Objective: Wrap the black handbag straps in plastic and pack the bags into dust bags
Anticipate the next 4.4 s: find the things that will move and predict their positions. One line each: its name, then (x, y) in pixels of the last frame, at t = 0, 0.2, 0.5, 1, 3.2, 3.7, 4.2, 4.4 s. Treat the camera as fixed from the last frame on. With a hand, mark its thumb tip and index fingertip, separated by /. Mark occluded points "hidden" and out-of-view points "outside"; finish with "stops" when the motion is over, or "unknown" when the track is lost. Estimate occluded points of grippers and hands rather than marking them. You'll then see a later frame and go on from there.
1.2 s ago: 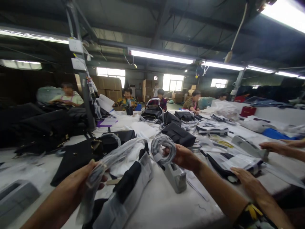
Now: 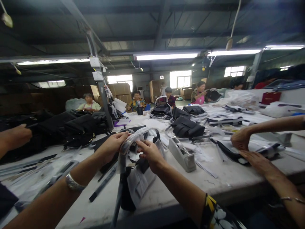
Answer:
black handbag with white protective wrapping: (139, 175) (140, 175) (138, 176) (142, 179) hidden hidden (147, 163) (147, 169)
coiled plastic-wrapped strap: (136, 146) (136, 146) (134, 148) (140, 143) hidden hidden (142, 140) (144, 141)
small paper strip: hidden hidden hidden hidden hidden hidden (185, 141) (162, 147)
left hand: (133, 133)/(135, 137) (136, 135)/(136, 136) (138, 137)/(136, 137) (141, 138)/(140, 141) unknown
right hand: (136, 140)/(135, 143) (136, 138)/(134, 140) (138, 138)/(136, 139) (138, 135)/(140, 139) unknown

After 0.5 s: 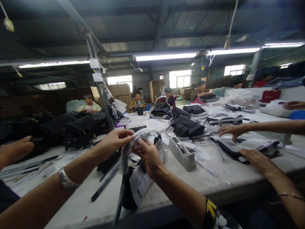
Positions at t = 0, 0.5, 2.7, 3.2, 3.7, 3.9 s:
black handbag with white protective wrapping: (139, 175) (143, 178) hidden hidden (148, 162) (148, 168)
coiled plastic-wrapped strap: (135, 148) (140, 143) hidden hidden (142, 140) (144, 140)
small paper strip: hidden hidden hidden hidden (185, 140) (162, 146)

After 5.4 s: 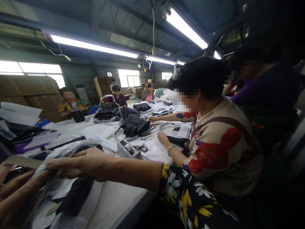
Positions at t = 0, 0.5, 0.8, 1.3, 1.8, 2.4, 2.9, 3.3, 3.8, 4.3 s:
black handbag with white protective wrapping: (76, 197) (57, 228) (54, 228) outside outside outside (62, 226) (61, 222) stops
coiled plastic-wrapped strap: (60, 173) (61, 169) (61, 167) (65, 164) (47, 177) (54, 172) (67, 168) (64, 165) (61, 166) (60, 166)
small paper strip: (23, 163) (73, 170) (51, 171) (57, 167) (36, 180) (38, 175) (49, 178) (51, 173) (49, 175) (49, 176)
right hand: (36, 170)/(54, 170) (70, 171)/(65, 164) (62, 168)/(54, 168) (67, 161)/(61, 171) (42, 175)/(51, 184) (45, 178)/(50, 184) (89, 160)/(87, 158) (134, 142)/(134, 150) (138, 152)/(137, 153) (140, 154)/(141, 155)

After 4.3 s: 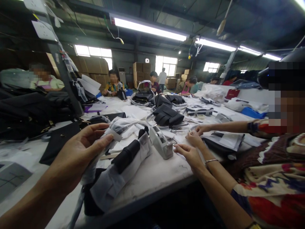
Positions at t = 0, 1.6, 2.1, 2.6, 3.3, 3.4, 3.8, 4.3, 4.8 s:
black handbag with white protective wrapping: (119, 172) (109, 174) (112, 172) (116, 174) (112, 175) (113, 174) (111, 177) (118, 178) (124, 172)
coiled plastic-wrapped strap: (120, 130) (121, 134) (124, 133) (125, 134) (124, 134) (125, 133) (123, 133) (131, 137) (127, 135)
small paper strip: (113, 135) (117, 138) (118, 138) (119, 139) (117, 139) (117, 138) (114, 140) (122, 143) (118, 141)
left hand: (114, 134)/(108, 126) (117, 137)/(114, 129) (119, 139)/(114, 131) (120, 141)/(115, 130) (119, 142)/(116, 130) (115, 140)/(116, 130) (119, 137)/(110, 129) (123, 140)/(119, 134) (124, 142)/(115, 133)
right hand: (174, 145)/(174, 146) (157, 156)/(144, 190) (213, 164)/(196, 155) (151, 158)/(158, 163) (122, 142)/(128, 151) (121, 140)/(129, 151) (125, 147)/(122, 149) (125, 148)/(122, 141) (122, 143)/(123, 132)

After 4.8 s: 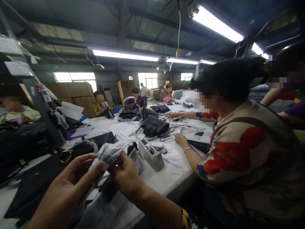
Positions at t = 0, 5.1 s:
left hand: (104, 164)/(98, 157) (88, 171)/(89, 174)

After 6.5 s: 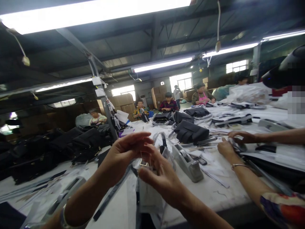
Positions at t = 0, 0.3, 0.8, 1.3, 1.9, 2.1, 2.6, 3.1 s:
white hang tag with string: (147, 178) (155, 190) (167, 204) (169, 201) (154, 185) (153, 183) (164, 185) (143, 176)
left hand: (147, 146)/(148, 135) (141, 144)/(142, 134) (141, 157)/(143, 150) (141, 163)/(145, 156) (149, 181)/(153, 178) (146, 175)/(148, 181) (127, 182)/(131, 179) (138, 183)/(142, 168)
right hand: (140, 168)/(139, 143) (148, 172)/(143, 162) (154, 188)/(151, 176) (163, 184)/(157, 183) (147, 173)/(148, 183) (147, 172)/(145, 175) (157, 185)/(158, 184) (140, 182)/(137, 152)

